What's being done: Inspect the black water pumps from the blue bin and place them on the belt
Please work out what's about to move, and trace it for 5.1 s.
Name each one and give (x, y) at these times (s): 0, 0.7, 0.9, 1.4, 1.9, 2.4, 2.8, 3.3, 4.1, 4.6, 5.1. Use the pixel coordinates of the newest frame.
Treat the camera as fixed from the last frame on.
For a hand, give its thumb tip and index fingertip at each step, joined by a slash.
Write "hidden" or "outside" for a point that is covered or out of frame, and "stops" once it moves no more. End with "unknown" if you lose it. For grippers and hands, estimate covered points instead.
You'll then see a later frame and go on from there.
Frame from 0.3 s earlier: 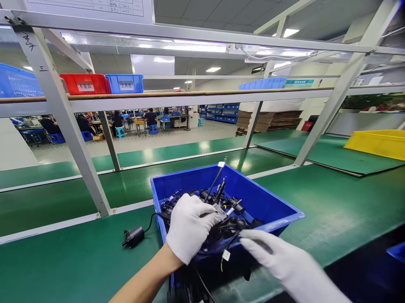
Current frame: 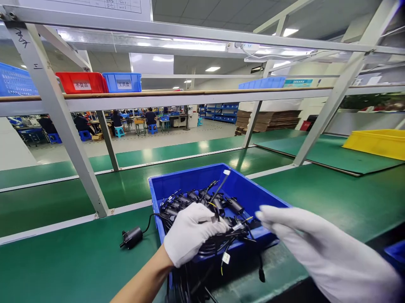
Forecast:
bundle of black cables: (218, 236) (216, 241) (219, 243) (226, 241) (224, 243) (207, 242) (210, 244) (217, 244) (223, 255) stops
left hand: (229, 226)/(223, 232) (227, 233)/(229, 240) (229, 231)/(229, 238) (226, 224)/(225, 230) (228, 223)/(225, 235) (209, 209)/(208, 215) (210, 212)/(204, 226) (209, 218)/(210, 235) (214, 233)/(216, 250) (208, 232)/(203, 245) (207, 231)/(201, 241)

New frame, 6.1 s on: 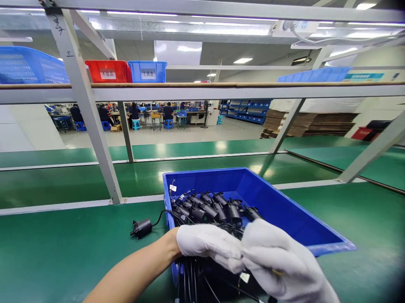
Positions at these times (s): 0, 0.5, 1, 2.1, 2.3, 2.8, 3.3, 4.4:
bundle of black cables: (218, 271) (214, 255) (210, 242) (210, 242) (210, 242) (210, 242) (210, 242) (210, 249)

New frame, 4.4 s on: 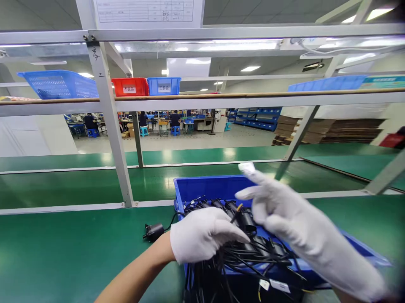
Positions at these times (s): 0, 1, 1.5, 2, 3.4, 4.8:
bundle of black cables: (225, 257) (255, 256) (258, 259) (259, 259) (263, 257) (264, 267)
left hand: (242, 240)/(250, 249) (266, 226)/(252, 229) (265, 230)/(251, 233) (262, 231)/(251, 233) (266, 228)/(258, 230) (287, 245)/(276, 241)
right hand: (251, 207)/(244, 171) (261, 216)/(261, 222) (258, 215)/(258, 218) (253, 212)/(257, 222) (255, 211)/(267, 219) (269, 229)/(273, 229)

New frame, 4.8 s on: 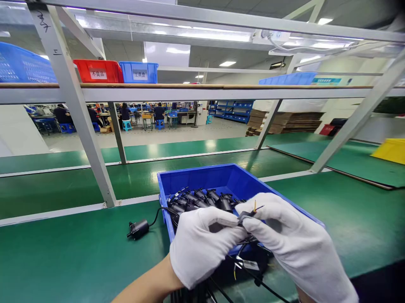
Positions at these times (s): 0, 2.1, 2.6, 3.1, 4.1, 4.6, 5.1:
black water pump with cable: hidden (273, 103) (207, 11) outside (154, 73) (171, 166) (176, 183)
bundle of black cables: (237, 248) (197, 236) stops
left hand: (254, 232)/(245, 229) (220, 131)/(214, 125) unknown
right hand: (239, 218)/(243, 218) (257, 110)/(273, 103) (229, 72)/(216, 95) outside/(245, 5) (196, 80)/(199, 89) (190, 179)/(199, 183) (199, 185)/(198, 194)

